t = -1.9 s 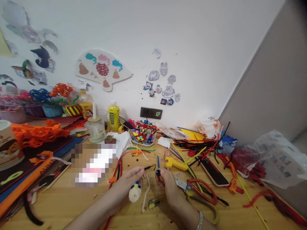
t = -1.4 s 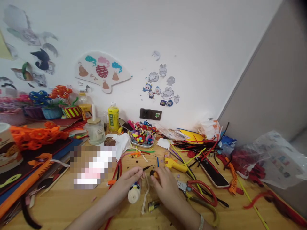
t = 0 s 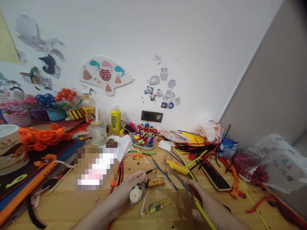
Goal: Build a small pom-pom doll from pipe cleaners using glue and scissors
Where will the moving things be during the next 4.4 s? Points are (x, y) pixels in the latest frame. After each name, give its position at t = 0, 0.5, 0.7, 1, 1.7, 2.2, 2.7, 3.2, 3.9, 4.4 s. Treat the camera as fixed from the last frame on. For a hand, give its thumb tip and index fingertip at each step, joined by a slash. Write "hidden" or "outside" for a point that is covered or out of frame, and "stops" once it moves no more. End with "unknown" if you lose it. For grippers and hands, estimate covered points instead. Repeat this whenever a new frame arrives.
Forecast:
small pipe-cleaner doll with cream head and blue-pink body: (136, 194) (137, 197) (139, 198) (142, 197) (145, 188) (147, 207) (142, 191) (143, 178) (145, 178) (153, 184)
scissors with red and yellow handles: (191, 192) (178, 198) (176, 197) (175, 195) (169, 186) (185, 194) (177, 191) (181, 192) (187, 192) (187, 192)
black pipe cleaner: (147, 172) (149, 177) (150, 177) (150, 177) (133, 179) (130, 182) (125, 183) hidden hidden hidden
left hand: (148, 173)/(147, 182) (150, 177)/(148, 186) (152, 179)/(148, 187) (152, 178)/(149, 186) (151, 173)/(148, 182) (153, 183)/(151, 190) (147, 172)/(150, 185) (138, 166)/(140, 180) (142, 165)/(145, 172) (153, 178)/(154, 176)
right hand: (189, 212)/(183, 184) (175, 214)/(169, 194) (175, 211)/(170, 194) (171, 205)/(170, 198) (163, 192)/(168, 197) (197, 208)/(184, 190) (183, 186)/(176, 182) (134, 159)/(133, 160) (144, 149)/(143, 150) unknown

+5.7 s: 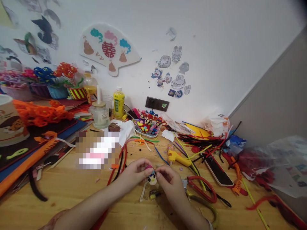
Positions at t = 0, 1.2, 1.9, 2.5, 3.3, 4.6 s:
small pipe-cleaner doll with cream head and blue-pink body: (152, 177) (153, 167) (153, 167) (153, 166) (146, 168) (158, 169)
left hand: (156, 169)/(153, 170) (155, 172)/(155, 159) (157, 175)/(156, 159) (159, 172)/(158, 162) (157, 173)/(153, 167) (156, 170)/(149, 180)
right hand: (156, 174)/(154, 174) (158, 170)/(158, 169) (157, 170)/(158, 169) (160, 169)/(161, 169) (154, 174)/(153, 177) (162, 165)/(159, 160)

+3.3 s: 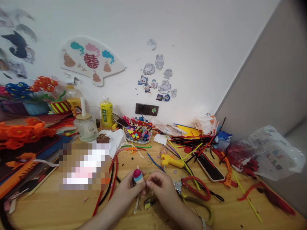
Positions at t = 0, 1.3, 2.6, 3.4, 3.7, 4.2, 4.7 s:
small pipe-cleaner doll with cream head and blue-pink body: (138, 177) (150, 177) (136, 167) (139, 170) stops
yellow hot glue gun: (171, 161) (171, 161) (172, 164) (168, 167) stops
left hand: (149, 180)/(146, 175) (147, 178)/(141, 189) (135, 167)/(133, 192) (137, 169)/(139, 194) (140, 170)/(142, 187) (148, 175)/(140, 186) (147, 175)/(139, 184)
right hand: (147, 183)/(146, 186) (154, 171)/(151, 167) (171, 166)/(168, 166) (168, 170)/(166, 172) stops

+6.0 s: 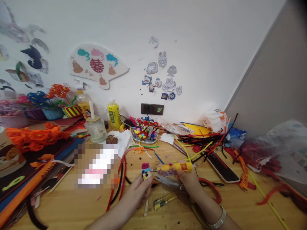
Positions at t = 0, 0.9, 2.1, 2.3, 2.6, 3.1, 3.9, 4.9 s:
small pipe-cleaner doll with cream head and blue-pink body: (146, 172) (144, 170) (148, 175) (152, 179) stops
yellow hot glue gun: (176, 167) (174, 161) (176, 164) stops
left hand: (156, 174)/(148, 186) (152, 171)/(148, 185) (156, 178)/(156, 193) (161, 184)/(158, 197) (161, 185)/(158, 196) (161, 185)/(162, 185) (159, 184)/(162, 182) (158, 184)/(162, 183)
right hand: (177, 170)/(177, 173) (175, 162)/(175, 156) (162, 177)/(160, 181) (163, 177)/(160, 181) (161, 182)/(157, 182) (160, 183)/(157, 187) (160, 185)/(157, 187) (158, 183)/(157, 183)

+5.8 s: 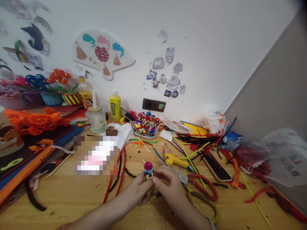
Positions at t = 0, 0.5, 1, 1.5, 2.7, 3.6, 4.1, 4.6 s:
small pipe-cleaner doll with cream head and blue-pink body: (149, 171) (149, 171) (153, 168) (154, 170) (122, 147) (128, 156) (130, 160) (135, 162)
left hand: (158, 178)/(154, 182) (157, 191)/(154, 193) (152, 165)/(151, 162) (152, 167)/(149, 163) (123, 141)/(120, 138) (132, 146)/(132, 144) (135, 149)/(134, 148) (138, 150)/(139, 152)
right hand: (154, 179)/(151, 177) (153, 173)/(151, 176) (159, 167)/(155, 172) (157, 169)/(156, 173) (150, 146)/(148, 148) (165, 135)/(166, 132) (172, 132)/(172, 130) unknown

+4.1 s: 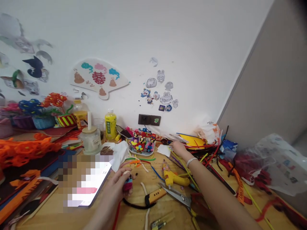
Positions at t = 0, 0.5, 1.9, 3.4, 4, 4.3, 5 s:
small pipe-cleaner doll with cream head and blue-pink body: (128, 185) (133, 186) (139, 205) (143, 197) (144, 196) (144, 196) (146, 201)
yellow hot glue gun: (174, 178) (174, 178) (174, 178) (169, 177) (176, 165) (176, 169) (174, 180)
left hand: (133, 171)/(131, 169) (136, 172)/(137, 174) (149, 184)/(149, 196) (144, 180)/(146, 187) (145, 179)/(146, 185) (144, 179)/(145, 187) (147, 184)/(148, 191)

